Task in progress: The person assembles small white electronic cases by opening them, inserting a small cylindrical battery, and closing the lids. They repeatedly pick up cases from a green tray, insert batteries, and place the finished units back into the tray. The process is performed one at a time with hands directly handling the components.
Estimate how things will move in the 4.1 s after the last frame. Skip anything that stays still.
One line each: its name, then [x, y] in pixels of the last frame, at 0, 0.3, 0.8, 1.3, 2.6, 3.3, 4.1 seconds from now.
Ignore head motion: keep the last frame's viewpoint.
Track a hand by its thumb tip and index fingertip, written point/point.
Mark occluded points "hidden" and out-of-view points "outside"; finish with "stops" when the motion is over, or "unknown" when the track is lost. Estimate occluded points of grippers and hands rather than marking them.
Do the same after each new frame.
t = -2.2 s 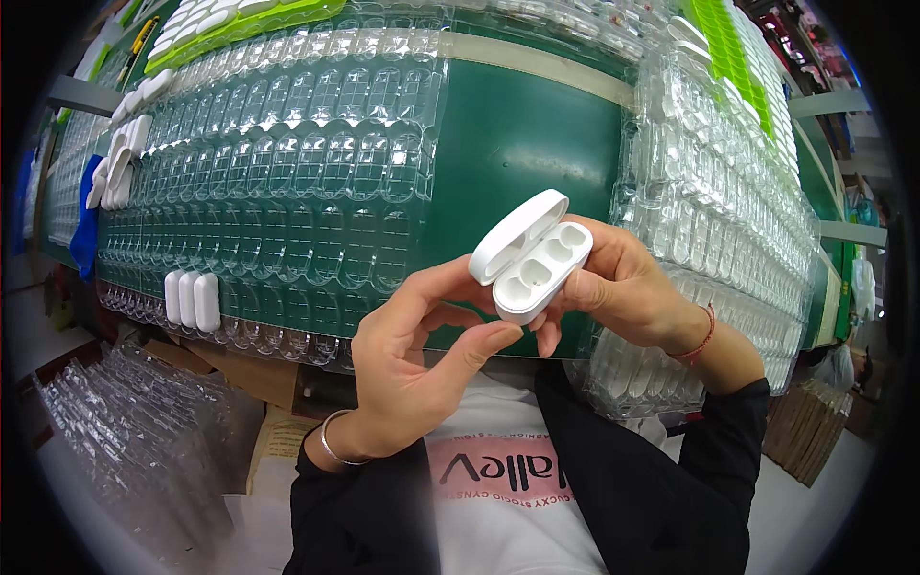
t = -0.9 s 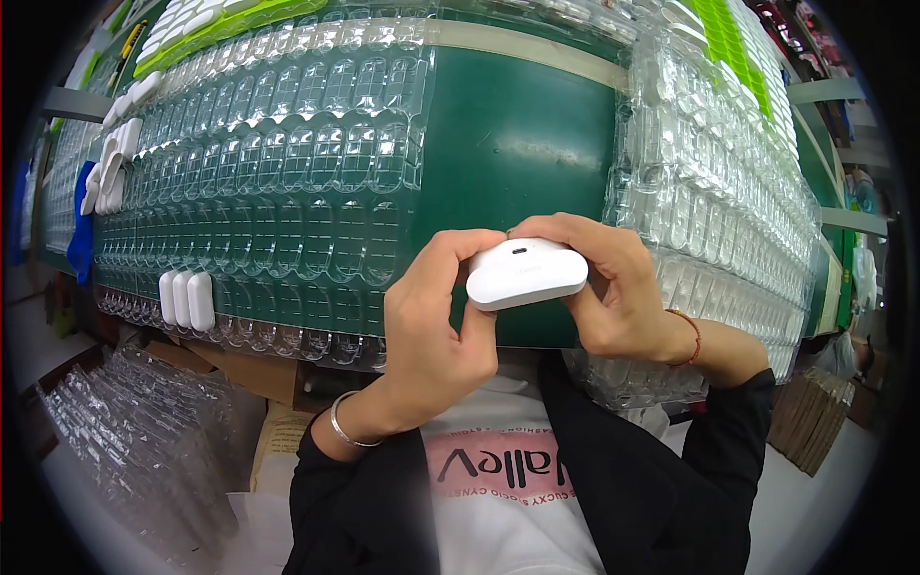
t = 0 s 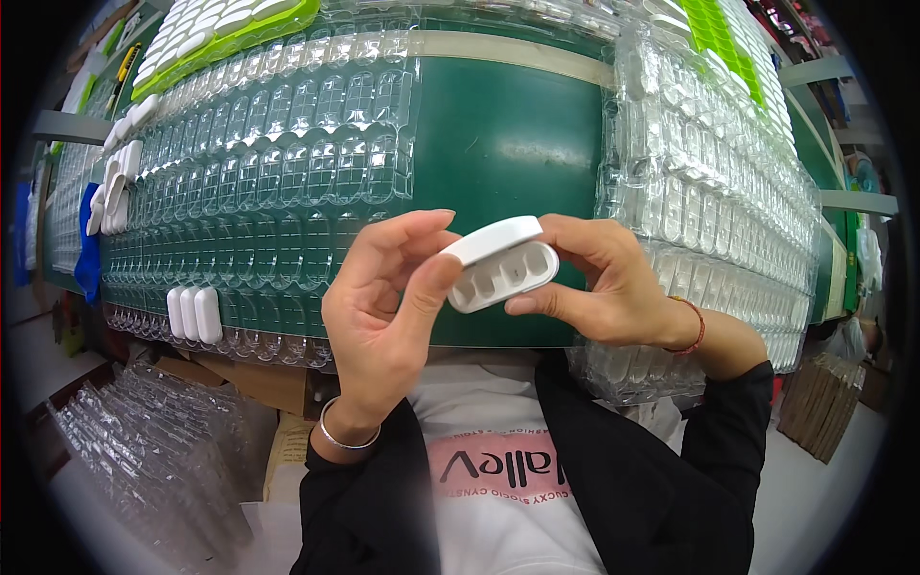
white earbud charging case: [499, 264] [499, 271] [601, 162] [780, 126] hidden hidden hidden
white earbud case body: [175, 312] [175, 312] [175, 312] [175, 312] [175, 312] [508, 315] [510, 298]
white earbud case lid: hidden hidden hidden hidden hidden [728, 347] [643, 291]
left hand: [458, 273]/[441, 213] [483, 315]/[436, 237] [431, 285]/[412, 233] [485, 299]/[495, 290] [170, 331]/[158, 317] [543, 347]/[541, 295] [551, 326]/[526, 233]
right hand: [511, 308]/[499, 252] [510, 303]/[504, 252] [611, 182]/[611, 131] [779, 128]/[779, 116] [695, 149]/[679, 125] [740, 333]/[732, 339] [642, 317]/[635, 273]

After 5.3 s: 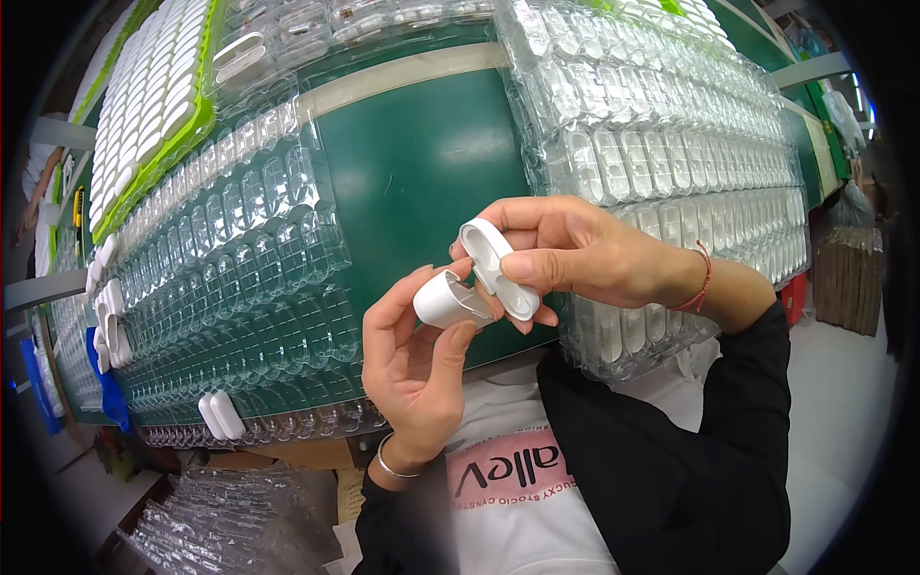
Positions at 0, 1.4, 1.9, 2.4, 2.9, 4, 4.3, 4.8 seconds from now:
white earbud case body: [450, 302] [454, 303] [460, 285] [459, 280] [455, 284] [449, 317] [445, 306] [463, 292]
white earbud case lid: [499, 269] [490, 280] [485, 264] [478, 257] [475, 258] [483, 276] [469, 265] [470, 252]
left hand: [467, 325]/[420, 270] [455, 320]/[421, 264] [472, 303]/[431, 253] [477, 303]/[432, 255] [468, 300]/[434, 245] [439, 335]/[413, 264] [448, 329]/[388, 268] [497, 321]/[425, 267]
right hand: [509, 261]/[467, 276] [498, 299]/[458, 259] [488, 291]/[465, 251] [487, 286]/[465, 243] [485, 280]/[463, 254] [490, 268]/[459, 268] [498, 273]/[485, 240] [487, 313]/[501, 307]

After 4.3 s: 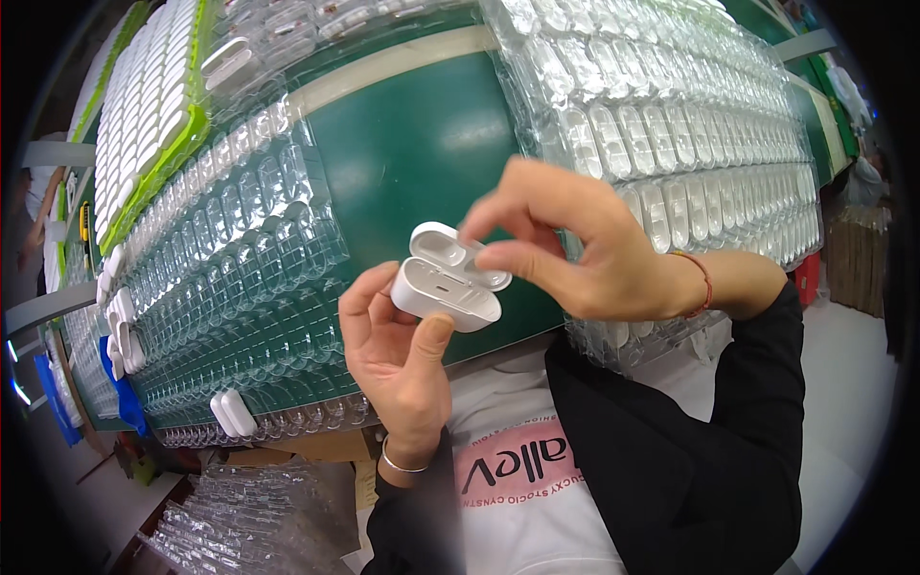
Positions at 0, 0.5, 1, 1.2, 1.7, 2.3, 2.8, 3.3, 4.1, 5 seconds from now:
white earbud case body: [443, 296] [456, 285] [389, 336] [372, 327] [361, 306] [387, 332] [445, 331] [444, 328] [445, 320] [447, 296]
white earbud case lid: [460, 254] [461, 240] [398, 296] [382, 289] [374, 273] [400, 294] [463, 293] [461, 290] [462, 281] [441, 243]
white insert with battery and circuit board: hidden hidden hidden hidden outside [353, 49] [668, 89] [596, 65] [623, 132] [471, 266]
left hand: [442, 320]/[380, 262] [495, 309]/[414, 259] [436, 343]/[332, 310] [424, 338]/[322, 299] [415, 329]/[316, 276] [435, 350]/[337, 303] [485, 354]/[397, 296] [489, 345]/[393, 295] [488, 338]/[397, 285] [487, 303]/[397, 264]
right hand: [490, 261]/[473, 228] [481, 302]/[496, 295] [366, 77]/[381, 76] outside outside [375, 37]/[364, 41] [640, 83]/[660, 80] [610, 62]/[592, 52] [629, 126]/[641, 122] [509, 272]/[490, 253]

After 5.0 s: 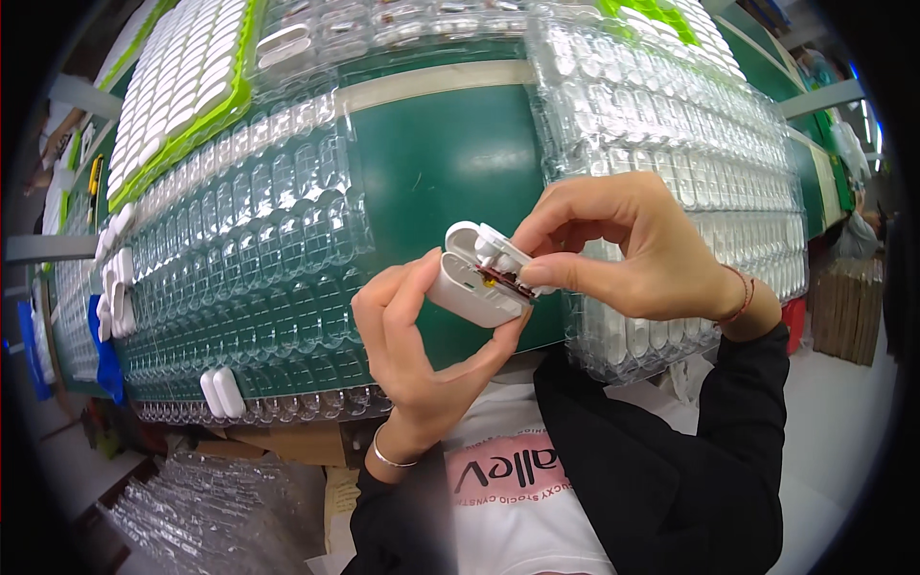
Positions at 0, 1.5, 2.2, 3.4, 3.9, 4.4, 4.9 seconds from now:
white earbud case body: [474, 293] [459, 311] [463, 315] [446, 303] [454, 359] [454, 319] [473, 423]
white earbud case lid: [476, 244] [455, 253] [460, 256] [446, 259] [457, 379] [456, 337] [474, 439]
white insert with battery and circuit board: [506, 264] [471, 284] [461, 286] [441, 299] hidden hidden hidden
left hand: [504, 307]/[440, 255] [496, 312]/[419, 278] [497, 315]/[426, 281] [476, 325]/[365, 286] [429, 373]/[427, 324] [441, 342]/[435, 303] [458, 435]/[456, 400]
right hand: [538, 273]/[523, 256] [501, 293]/[498, 281] [500, 296]/[486, 283] [476, 302]/[445, 292] [495, 351]/[458, 319] [496, 317]/[454, 291] [503, 427]/[479, 400]

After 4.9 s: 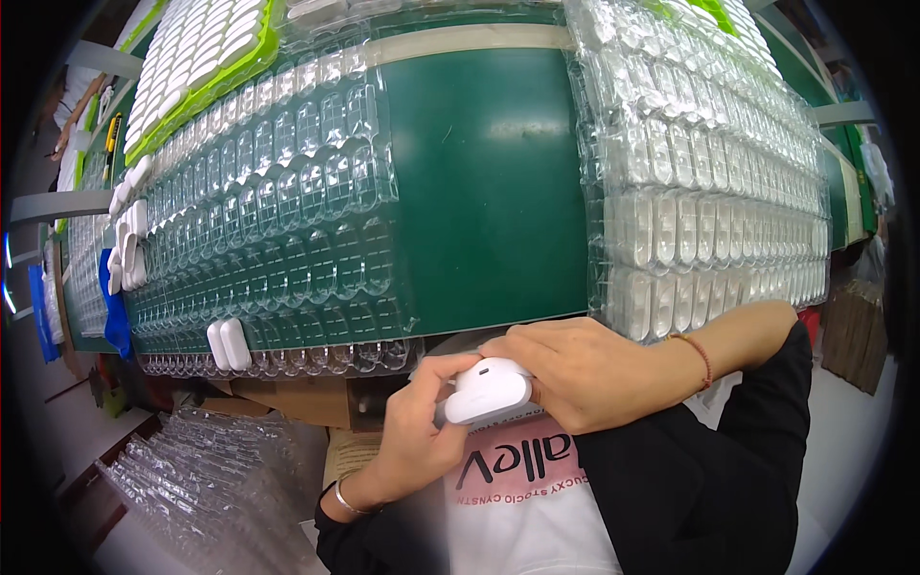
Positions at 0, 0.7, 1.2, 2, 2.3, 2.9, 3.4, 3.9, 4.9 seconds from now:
white earbud case body: [487, 387] [493, 416] [495, 391] [496, 386] [494, 368] [512, 360] [570, 168] [741, 30] hidden
white earbud case lid: [487, 404] [483, 407] [494, 384] [495, 375] [495, 361] [514, 351] [566, 161] [742, 27] hidden
white insert with battery and circuit board: hidden [505, 417] [506, 411] [508, 397] hidden hidden hidden hidden hidden
left hand: [470, 399]/[471, 361] [489, 427]/[489, 403] [461, 411]/[445, 363] [441, 405]/[461, 361] [466, 382]/[453, 348] [488, 376]/[465, 328] [465, 310]/[442, 269] [449, 259]/[446, 228] [194, 359]/[186, 350]
right hand: [519, 393]/[496, 361] [502, 437]/[493, 399] [495, 417]/[496, 389] [503, 398]/[493, 366] [497, 400]/[494, 361] [514, 397]/[514, 351] [593, 179]/[585, 128] [743, 34]/[741, 24] [693, 16]/[678, 2]

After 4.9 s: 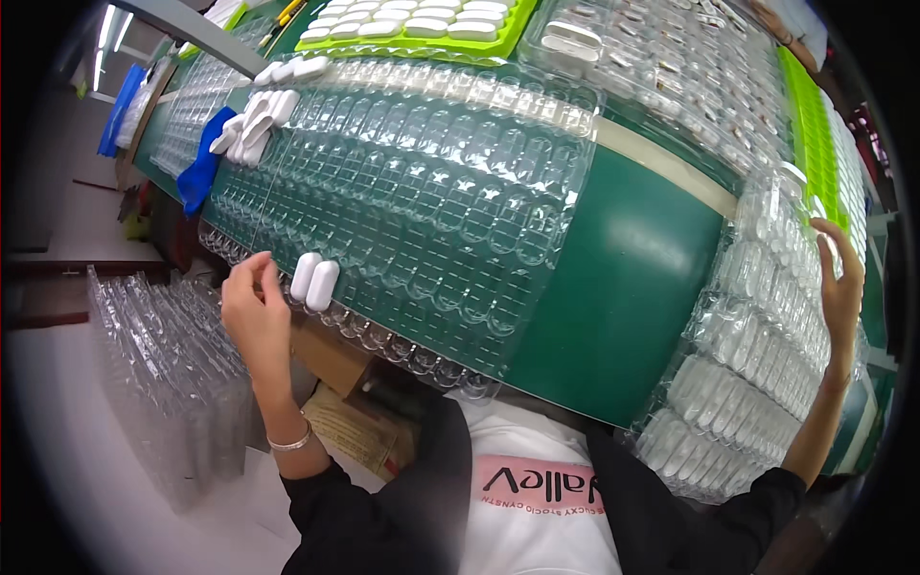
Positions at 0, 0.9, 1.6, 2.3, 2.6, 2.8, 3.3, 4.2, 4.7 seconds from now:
white earbud case body: [305, 277] [619, 436] [628, 397] [629, 377] [613, 375] [615, 375] [611, 367] [605, 361] [605, 359]
white earbud case lid: hidden [758, 485] [731, 432] [697, 346] [687, 356] [687, 357] [676, 356] [671, 364] [669, 363]
left hand: [279, 265]/[275, 253] [607, 437]/[644, 407] [629, 416]/[641, 354] [625, 403]/[637, 338] [611, 403]/[620, 335] [613, 402]/[624, 336] [610, 391]/[614, 325] [604, 381]/[606, 323] [603, 381]/[606, 320]
right hand: [829, 244]/[825, 225] [775, 470]/[760, 484] [727, 458]/[735, 444] [709, 346]/[677, 318] [689, 359]/[664, 335] [688, 361]/[661, 337] [682, 350]/[655, 318] [666, 367]/[655, 325] [664, 370]/[652, 318]

